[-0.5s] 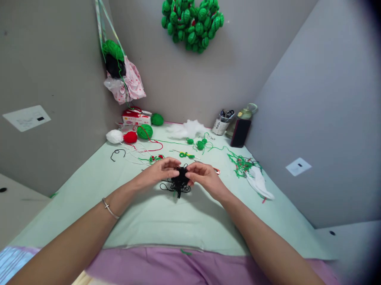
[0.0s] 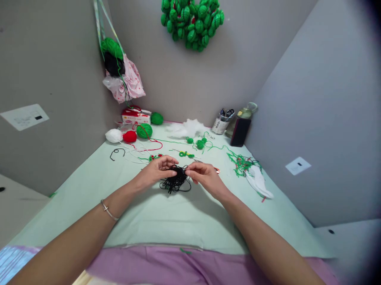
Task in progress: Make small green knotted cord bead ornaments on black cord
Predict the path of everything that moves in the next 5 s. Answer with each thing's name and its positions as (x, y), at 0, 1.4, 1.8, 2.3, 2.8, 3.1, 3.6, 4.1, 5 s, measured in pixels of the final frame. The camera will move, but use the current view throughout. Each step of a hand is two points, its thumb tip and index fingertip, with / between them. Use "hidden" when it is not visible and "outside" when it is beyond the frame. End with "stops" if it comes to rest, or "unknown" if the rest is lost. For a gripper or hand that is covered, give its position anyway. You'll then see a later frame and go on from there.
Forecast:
tangled black cord bundle: (175, 179) (166, 174) (168, 182) (169, 182) (170, 182) (175, 181) (174, 178) (182, 183) (156, 172)
short black cord scrap: hidden (204, 173) (222, 163) hidden hidden hidden hidden hidden hidden
left hand: (178, 173)/(178, 164) (175, 171)/(176, 165) (178, 179)/(180, 173) (177, 182)/(181, 170) (178, 182)/(181, 169) (178, 180)/(181, 169) (177, 172)/(174, 171) (180, 172)/(178, 172) (167, 155)/(165, 153)
right hand: (186, 171)/(186, 174) (221, 150)/(221, 154) (226, 145)/(226, 150) (234, 146)/(234, 146) (186, 179)/(183, 180) (196, 166)/(196, 169) (214, 153)/(214, 158) (186, 175)/(184, 173) (188, 173)/(186, 172)

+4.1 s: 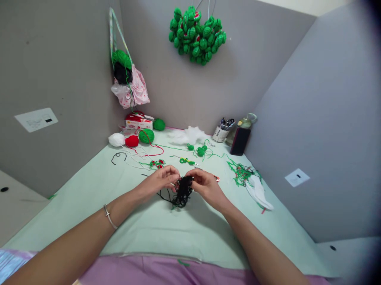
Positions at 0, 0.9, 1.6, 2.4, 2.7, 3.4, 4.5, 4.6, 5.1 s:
tangled black cord bundle: (183, 190) (158, 178) (162, 182) (165, 185) (169, 184) (173, 186) stops
left hand: (181, 179)/(179, 179) (169, 162)/(167, 160) (173, 171)/(172, 167) (173, 169)/(174, 166) (176, 176)/(177, 163) (178, 177)/(181, 165) (177, 179)/(181, 163) (177, 178)/(180, 163) (179, 183)/(181, 164)
right hand: (187, 182)/(185, 180) (189, 180)/(186, 179) (233, 151)/(233, 154) (189, 181)/(184, 178) (188, 184)/(182, 183) (183, 183)/(182, 185) (181, 190)/(181, 192) (184, 185)/(181, 186) (184, 184)/(181, 183)

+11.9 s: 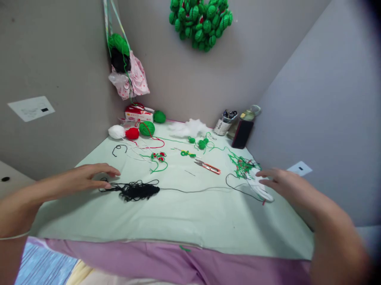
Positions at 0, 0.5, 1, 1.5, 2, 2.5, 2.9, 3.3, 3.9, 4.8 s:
tangled black cord bundle: (137, 191) (146, 190) (145, 181) (90, 170) (116, 189) (128, 193) (125, 184) (124, 184) (131, 181) (113, 170)
red thread snips: (208, 167) (208, 167) (208, 167) (208, 167) (208, 167) (208, 167) (198, 154) (162, 163) (153, 166) (196, 159)
right hand: (249, 168)/(249, 173) (163, 194)/(158, 189) (182, 170)/(183, 174) (233, 153)/(233, 156) (287, 157)/(285, 164) (224, 162)/(221, 159) (204, 159)/(200, 159) (172, 171)/(170, 173) (167, 172)/(168, 175) (198, 163)/(199, 162)

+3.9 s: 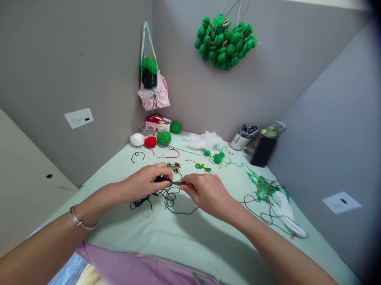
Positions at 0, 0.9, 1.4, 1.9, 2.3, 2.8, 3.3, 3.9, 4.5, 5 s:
tangled black cord bundle: (152, 192) (136, 178) (122, 165) stops
red thread snips: (185, 184) (217, 177) (256, 198) stops
long black cord strand: hidden (190, 212) (222, 203) (235, 207) (212, 181) (207, 187) (204, 191) (206, 191) (198, 181) (196, 181)
thin sewing needle: (206, 188) (206, 188) (206, 188) (206, 188) (206, 188) hidden hidden (210, 170) (208, 177) (198, 178)
left hand: (169, 182)/(169, 187) (153, 165)/(154, 167) (181, 202)/(189, 197) unknown
right hand: (185, 186)/(185, 189) (217, 179)/(217, 178) (187, 208)/(185, 212) (197, 212)/(192, 206) (227, 182)/(225, 188) (219, 185)/(213, 175) (209, 187)/(206, 191) (219, 174)/(215, 172) (211, 179)/(209, 181) (203, 181)/(200, 183)

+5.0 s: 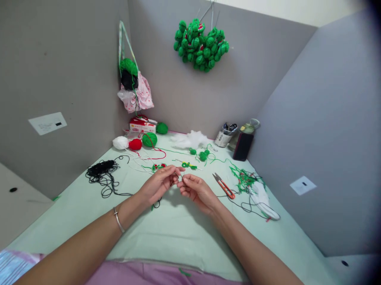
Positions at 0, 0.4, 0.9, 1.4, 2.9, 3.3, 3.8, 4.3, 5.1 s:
long black cord strand: (180, 179) (188, 189) (186, 187) (187, 189) (188, 191) (187, 190) (187, 189) (186, 186) (180, 162)
thin sewing needle: (181, 176) (193, 169) (185, 176) (187, 175) (187, 177) (186, 179) (187, 176) (184, 177) (160, 154)
left hand: (176, 166)/(177, 175) (179, 174)/(184, 178) (184, 180)/(189, 166) (185, 185)/(189, 169) (182, 186)/(190, 174) (180, 185)/(190, 176) (179, 186)/(189, 180) (183, 179)/(182, 179) (156, 156)/(156, 156)
right hand: (184, 178)/(183, 180) (197, 170)/(197, 170) (189, 179)/(185, 181) (190, 179)/(185, 180) (188, 179)/(189, 185) (188, 180)/(187, 184) (186, 180)/(187, 185) (188, 181)/(187, 185) (204, 175)/(201, 177)

